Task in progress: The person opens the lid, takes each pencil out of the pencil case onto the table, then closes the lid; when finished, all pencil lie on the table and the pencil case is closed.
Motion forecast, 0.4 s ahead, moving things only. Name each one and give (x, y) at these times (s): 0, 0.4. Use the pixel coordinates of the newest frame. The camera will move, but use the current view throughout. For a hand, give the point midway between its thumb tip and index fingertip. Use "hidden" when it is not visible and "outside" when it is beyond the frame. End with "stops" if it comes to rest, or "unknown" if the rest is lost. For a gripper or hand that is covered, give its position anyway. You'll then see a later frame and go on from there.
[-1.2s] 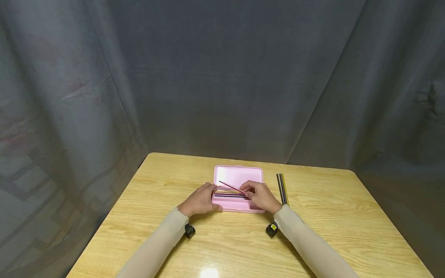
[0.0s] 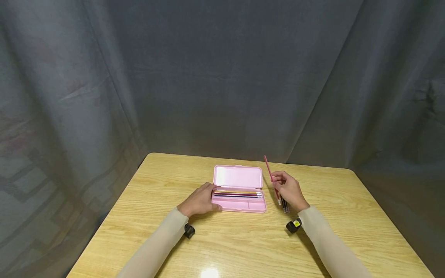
red pencil: (273, 180) (289, 181)
right hand: (276, 180) (293, 181)

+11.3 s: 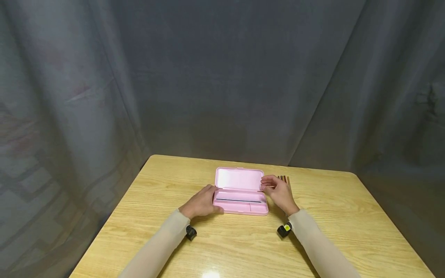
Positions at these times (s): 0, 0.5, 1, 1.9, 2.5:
right hand: (264, 185) (250, 194) (248, 197) (247, 200) (247, 201)

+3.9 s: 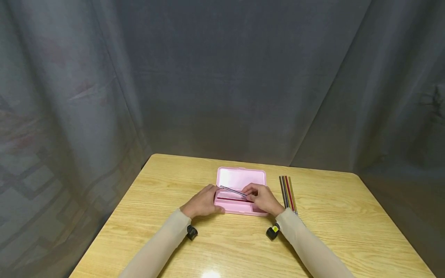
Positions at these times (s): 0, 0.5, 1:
dark blue striped pencil: (242, 193) (258, 179) (278, 179)
right hand: (247, 197) (262, 181) (282, 179)

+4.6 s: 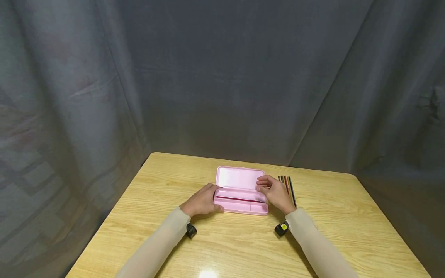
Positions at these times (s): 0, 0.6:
right hand: (260, 186) (247, 194)

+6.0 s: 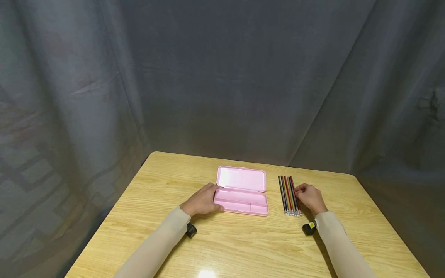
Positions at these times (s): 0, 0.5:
right hand: (301, 193) (296, 179)

